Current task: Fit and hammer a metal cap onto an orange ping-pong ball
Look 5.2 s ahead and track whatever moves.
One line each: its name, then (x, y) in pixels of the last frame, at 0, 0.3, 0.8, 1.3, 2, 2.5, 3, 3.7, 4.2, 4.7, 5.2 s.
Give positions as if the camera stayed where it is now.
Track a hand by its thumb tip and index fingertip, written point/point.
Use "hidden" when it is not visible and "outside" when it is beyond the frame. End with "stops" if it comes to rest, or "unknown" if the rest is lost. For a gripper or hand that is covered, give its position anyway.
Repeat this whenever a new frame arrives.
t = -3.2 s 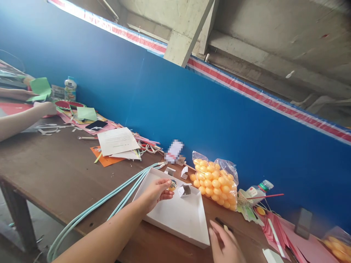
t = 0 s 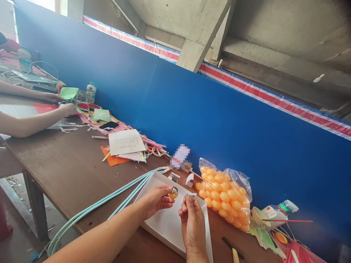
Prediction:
right hand: (189, 198)/(186, 202) (188, 197)/(185, 199) (185, 199)/(184, 203) (180, 200)/(180, 198) (181, 199)/(181, 197) (181, 199)/(181, 198) (181, 199)/(180, 199) (181, 199)/(180, 200) (180, 199)/(180, 202) (184, 197)/(180, 199) (179, 198)/(179, 203)

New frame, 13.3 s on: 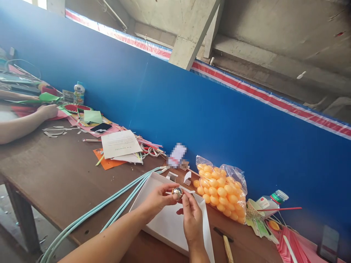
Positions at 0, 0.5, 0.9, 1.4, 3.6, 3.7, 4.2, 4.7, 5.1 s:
left hand: (179, 195)/(180, 186) (183, 201)/(184, 188) (183, 202)/(184, 189) (183, 204)/(184, 191) (173, 181)/(173, 188) (173, 181)/(173, 188) (173, 188)/(176, 184) (174, 189)/(177, 185) (176, 191)/(177, 188)

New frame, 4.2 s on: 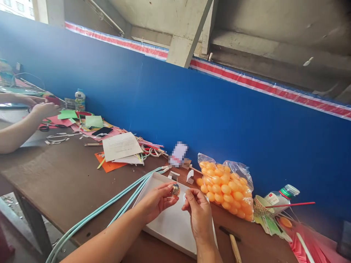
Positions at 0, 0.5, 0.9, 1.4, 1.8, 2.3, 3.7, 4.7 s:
left hand: (173, 187)/(177, 183) (174, 188)/(178, 184) (176, 190)/(178, 187) (177, 190)/(178, 189) (177, 190)/(180, 189) (177, 190)/(180, 189) (177, 191)/(179, 191) (176, 190)/(180, 192)

